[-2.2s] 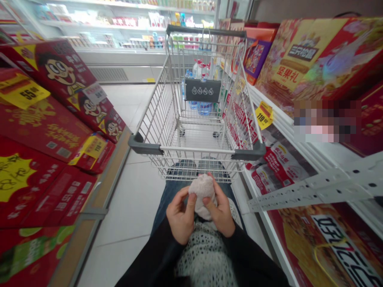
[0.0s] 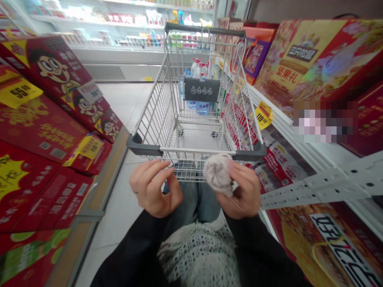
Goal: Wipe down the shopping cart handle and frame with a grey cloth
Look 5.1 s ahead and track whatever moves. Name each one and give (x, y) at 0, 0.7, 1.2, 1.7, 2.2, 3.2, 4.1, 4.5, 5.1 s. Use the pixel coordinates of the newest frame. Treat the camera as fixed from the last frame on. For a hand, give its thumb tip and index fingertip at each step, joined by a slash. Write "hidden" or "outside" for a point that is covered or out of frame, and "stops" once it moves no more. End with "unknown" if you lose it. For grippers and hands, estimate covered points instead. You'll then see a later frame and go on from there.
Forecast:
grey cloth: (218, 173) (208, 168) (223, 171) (219, 174) (215, 180) (229, 177) (236, 176) (225, 188) (248, 169)
metal shopping cart: (198, 110) (197, 111) (199, 110) (200, 109) (200, 108) (203, 108) stops
left hand: (173, 175)/(174, 171) (181, 153)/(185, 148) (181, 152)/(183, 149) (180, 152)/(182, 151) (181, 152)/(182, 150) (229, 160)/(235, 147) stops
right hand: (220, 182)/(228, 171) (208, 179)/(203, 171) (224, 183)/(221, 171) (220, 188)/(215, 175) (221, 192)/(213, 179) (228, 185)/(222, 178) (235, 181)/(235, 176) (230, 190)/(226, 184) (243, 172)/(252, 162)

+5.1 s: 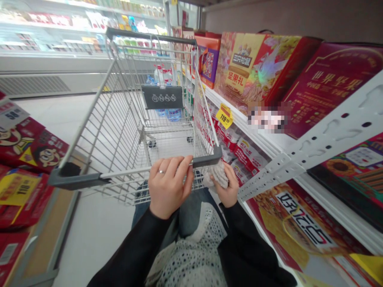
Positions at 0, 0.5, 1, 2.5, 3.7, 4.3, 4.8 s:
grey cloth: (215, 173) (202, 198) (200, 186) (176, 201) (167, 204) (161, 206) (151, 204)
metal shopping cart: (158, 122) (156, 122) (158, 123) (152, 124) (151, 123) (149, 124) (147, 122)
left hand: (189, 169)/(192, 158) (189, 170)/(192, 157) (158, 175)/(160, 161) (145, 182)/(148, 167) (146, 184)/(145, 167) (132, 193)/(138, 169) (90, 200)/(72, 174)
right hand: (211, 177)/(218, 165) (208, 202)/(202, 192) (203, 190)/(202, 181) (184, 204)/(172, 198) (172, 206)/(164, 201) (163, 208)/(157, 204) (154, 204)/(146, 202)

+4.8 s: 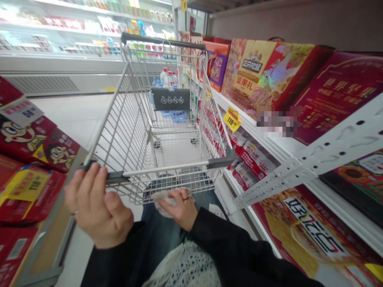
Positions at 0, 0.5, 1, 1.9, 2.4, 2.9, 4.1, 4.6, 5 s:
grey cloth: (163, 203) (158, 194) (150, 187) (154, 205) (135, 197) (128, 186) (123, 203) (131, 209) (128, 204)
left hand: (115, 195)/(102, 170) (116, 195)/(106, 170) (102, 208)/(105, 170) (105, 204)/(109, 169) (74, 207)/(97, 171) (78, 207)/(96, 170) (70, 212)/(97, 172) (76, 208)/(96, 171) (80, 206)/(96, 172)
right hand: (166, 203)/(159, 201) (160, 196)/(152, 192) (153, 197)/(149, 186) (153, 209)/(146, 206) (145, 202)/(133, 198) (129, 203)/(114, 195) (129, 210)/(114, 204) (129, 218)/(122, 212) (124, 214)/(119, 208)

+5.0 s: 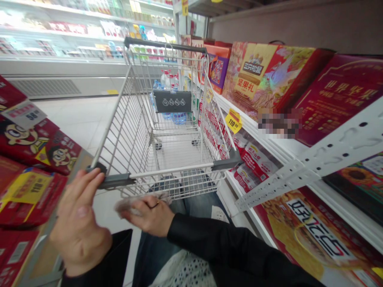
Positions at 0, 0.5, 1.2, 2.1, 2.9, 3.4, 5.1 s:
grey cloth: (132, 206) (123, 193) (137, 199) (178, 193) (195, 192) (203, 178) (233, 151)
metal shopping cart: (169, 125) (170, 125) (170, 126) (173, 126) (175, 126) (179, 119) (155, 115)
left hand: (87, 208)/(103, 174) (91, 209)/(101, 175) (91, 208)/(104, 173) (102, 208)/(111, 176) (115, 209)/(118, 179) (141, 172)/(145, 152) (239, 157)/(235, 154)
right hand: (128, 216)/(122, 211) (123, 211)/(110, 202) (136, 212)/(126, 205) (179, 199)/(171, 198) (193, 197)/(186, 199) (205, 180)/(201, 174) (227, 147)/(230, 142)

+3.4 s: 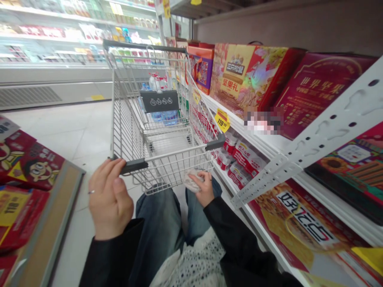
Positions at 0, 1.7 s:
grey cloth: (193, 181) (222, 150)
metal shopping cart: (160, 124) (132, 121)
left hand: (121, 182)/(125, 161) (223, 158)/(220, 154)
right hand: (195, 183)/(190, 177) (215, 147)/(218, 142)

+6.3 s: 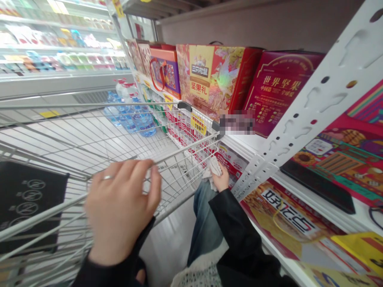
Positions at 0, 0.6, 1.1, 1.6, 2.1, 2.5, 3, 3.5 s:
grey cloth: (213, 168) (214, 168) (210, 159) (210, 148) (211, 168) (206, 172) (199, 162) (200, 169)
right hand: (213, 169)/(217, 161) (213, 170)/(217, 161) (209, 166)/(217, 153) (208, 161)/(218, 143) (209, 170)/(214, 161) (206, 179)/(210, 166) (197, 170)/(207, 153) (198, 177)/(206, 161)

